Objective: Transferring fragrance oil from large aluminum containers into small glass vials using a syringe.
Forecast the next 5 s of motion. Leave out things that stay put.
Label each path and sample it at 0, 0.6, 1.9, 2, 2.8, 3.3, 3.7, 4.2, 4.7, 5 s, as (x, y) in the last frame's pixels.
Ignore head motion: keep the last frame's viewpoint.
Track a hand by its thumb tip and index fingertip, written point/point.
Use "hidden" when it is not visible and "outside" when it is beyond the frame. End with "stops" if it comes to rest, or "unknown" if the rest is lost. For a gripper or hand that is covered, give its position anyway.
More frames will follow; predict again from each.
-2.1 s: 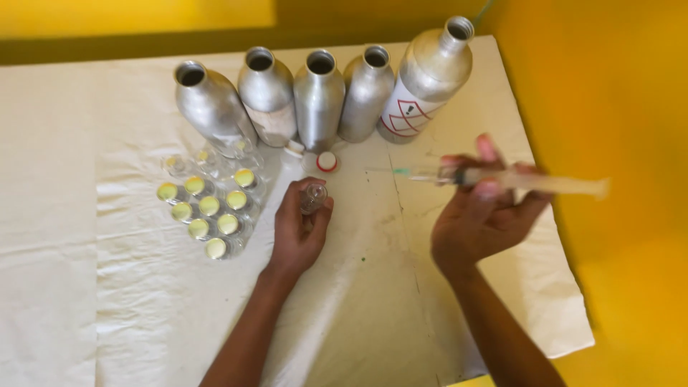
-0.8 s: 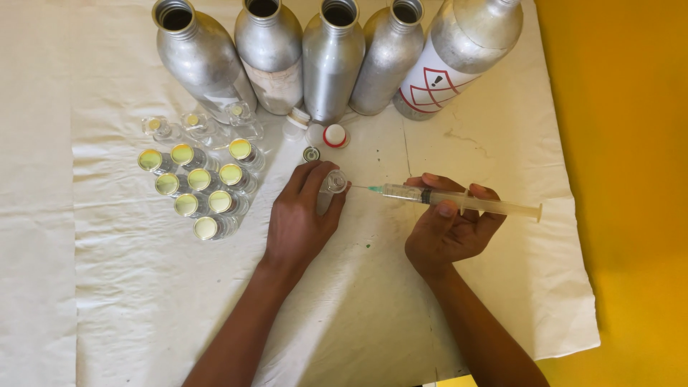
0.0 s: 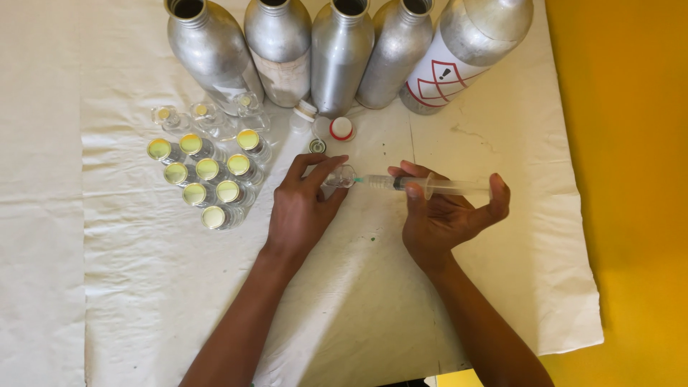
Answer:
clear plastic syringe with needle: (424, 186) (428, 184) (421, 182) (420, 181) (417, 177) (421, 192) (432, 207) (435, 206) stops
small open clear glass vial: (338, 178) (337, 178) (340, 181) (342, 182) (342, 187) (344, 191) (347, 192) (348, 189) (349, 190) (354, 193)
left hand: (343, 184)/(345, 159) (342, 185)/(343, 159) (348, 188)/(346, 163) (350, 192)/(350, 163) (349, 192)/(348, 173) (351, 194)/(357, 174) (349, 198)/(358, 177) (348, 197)/(358, 176) (353, 202)/(359, 178) (356, 207)/(363, 182)
right hand: (412, 184)/(493, 171) (419, 185)/(494, 183) (416, 182)/(475, 177) (414, 183)/(472, 177) (439, 180)/(427, 148) (511, 191)/(438, 205) (518, 214)/(452, 220) (519, 219)/(455, 223) (519, 214)/(458, 220) (518, 208)/(455, 218)

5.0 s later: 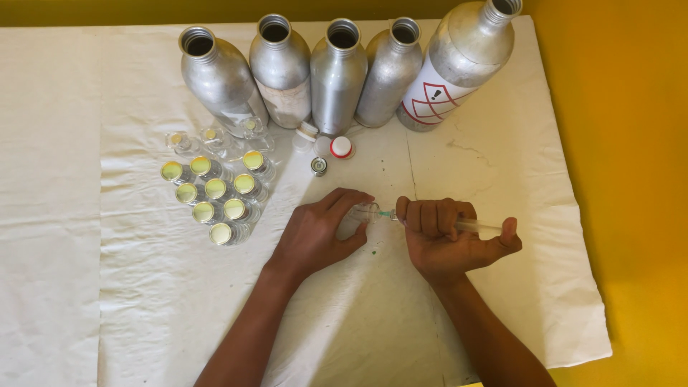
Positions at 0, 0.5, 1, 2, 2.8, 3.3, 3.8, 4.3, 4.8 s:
right hand: (517, 225)/(458, 235) (519, 230)/(460, 236) (526, 233)/(469, 241) (520, 230)/(467, 241) (506, 225)/(462, 238) (507, 225)/(462, 238) (504, 223)/(464, 237) (524, 224)/(464, 236) (508, 214)/(464, 237)

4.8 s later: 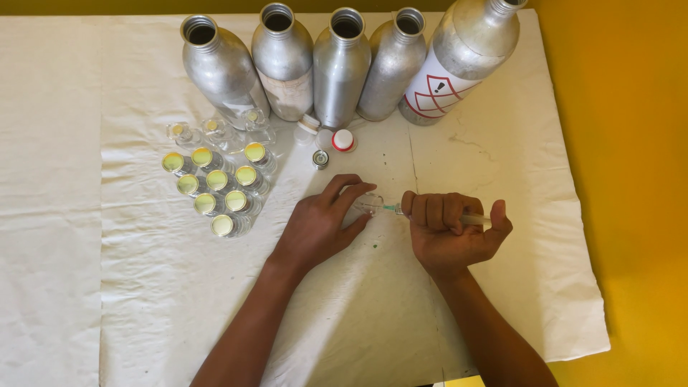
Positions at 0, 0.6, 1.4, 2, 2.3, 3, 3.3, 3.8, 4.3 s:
clear plastic syringe with needle: (435, 214) (434, 215) (439, 210) (446, 209) (447, 208) (440, 210) (430, 207) (424, 203) (413, 123)
small open clear glass vial: (363, 205) (363, 206) (362, 207) (361, 204) (360, 204) (360, 204) (359, 203) (358, 198) (353, 166)
left hand: (365, 217)/(370, 189) (365, 219)/(372, 189) (361, 217)/(364, 196) (362, 216)/(363, 193) (362, 216)/(362, 193) (363, 216)/(363, 193) (361, 214)/(364, 191) (364, 212)/(360, 183) (365, 178)/(357, 149)
right hand: (509, 208)/(464, 231) (506, 207)/(464, 230) (513, 201)/(471, 224) (520, 198)/(479, 223) (521, 197)/(482, 223) (506, 197)/(471, 225) (496, 192)/(460, 221) (483, 199)/(442, 191) (486, 90)/(413, 127)

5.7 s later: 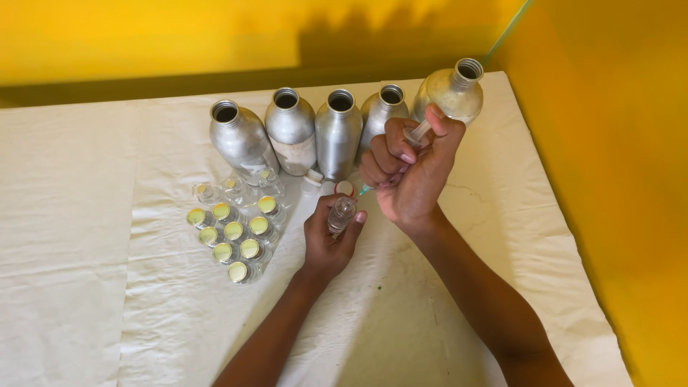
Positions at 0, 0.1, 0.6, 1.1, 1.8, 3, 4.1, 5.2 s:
clear plastic syringe with needle: (398, 153) (398, 151) (387, 153) (391, 153) (392, 155) (352, 57) (392, 39) (353, 76)
small open clear glass vial: (341, 215) (342, 215) (342, 214) (345, 215) (343, 216) (330, 226) stops
right hand: (437, 106)/(418, 159) (439, 103)/(419, 158) (424, 125)/(396, 156) (427, 122)/(396, 156) (441, 111)/(406, 159) (387, 39)/(359, 1) (434, 15)/(395, 1) (362, 53)/(332, 47)

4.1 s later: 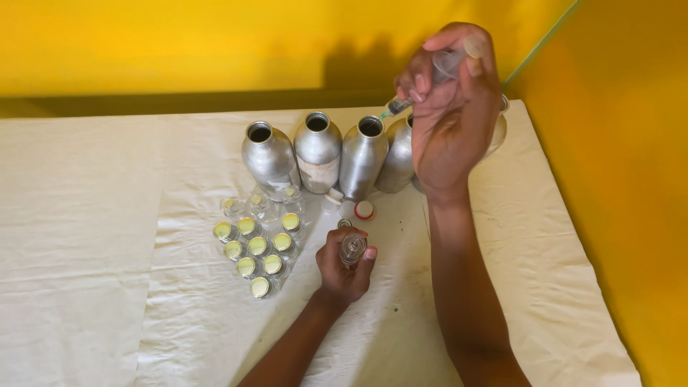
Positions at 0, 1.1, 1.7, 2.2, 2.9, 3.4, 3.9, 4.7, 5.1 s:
clear plastic syringe with needle: (427, 82) (382, 109) (385, 104) (384, 105) (384, 104) (383, 104) (386, 105) (382, 102) (386, 95)
right hand: (470, 61)/(431, 47) (392, 89)/(363, 81) (398, 80)/(371, 73) (395, 79)/(367, 55) (396, 80)/(372, 47) (398, 79)/(373, 44) (398, 81)/(377, 42) (391, 77)/(359, 54) (397, 72)/(376, 36)

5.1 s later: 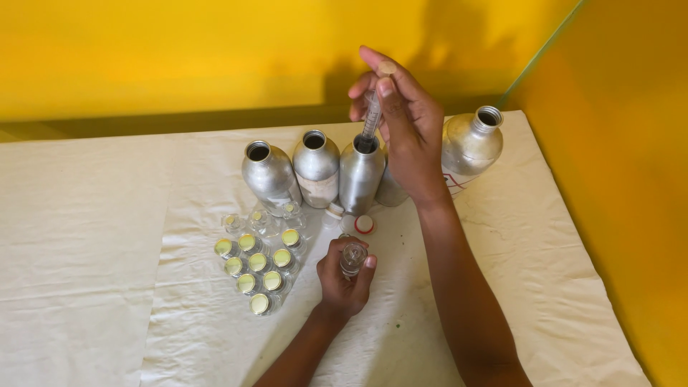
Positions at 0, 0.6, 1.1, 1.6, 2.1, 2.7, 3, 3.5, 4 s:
clear plastic syringe with needle: (374, 110) (381, 109) (382, 109) (383, 110) (384, 109) (387, 107) stops
right hand: (382, 87)/(362, 54) (394, 77)/(368, 69) (398, 77)/(369, 66) (401, 77)/(373, 64) (403, 77)/(373, 62) (409, 77)/(378, 54) (412, 78)/(382, 52) stops

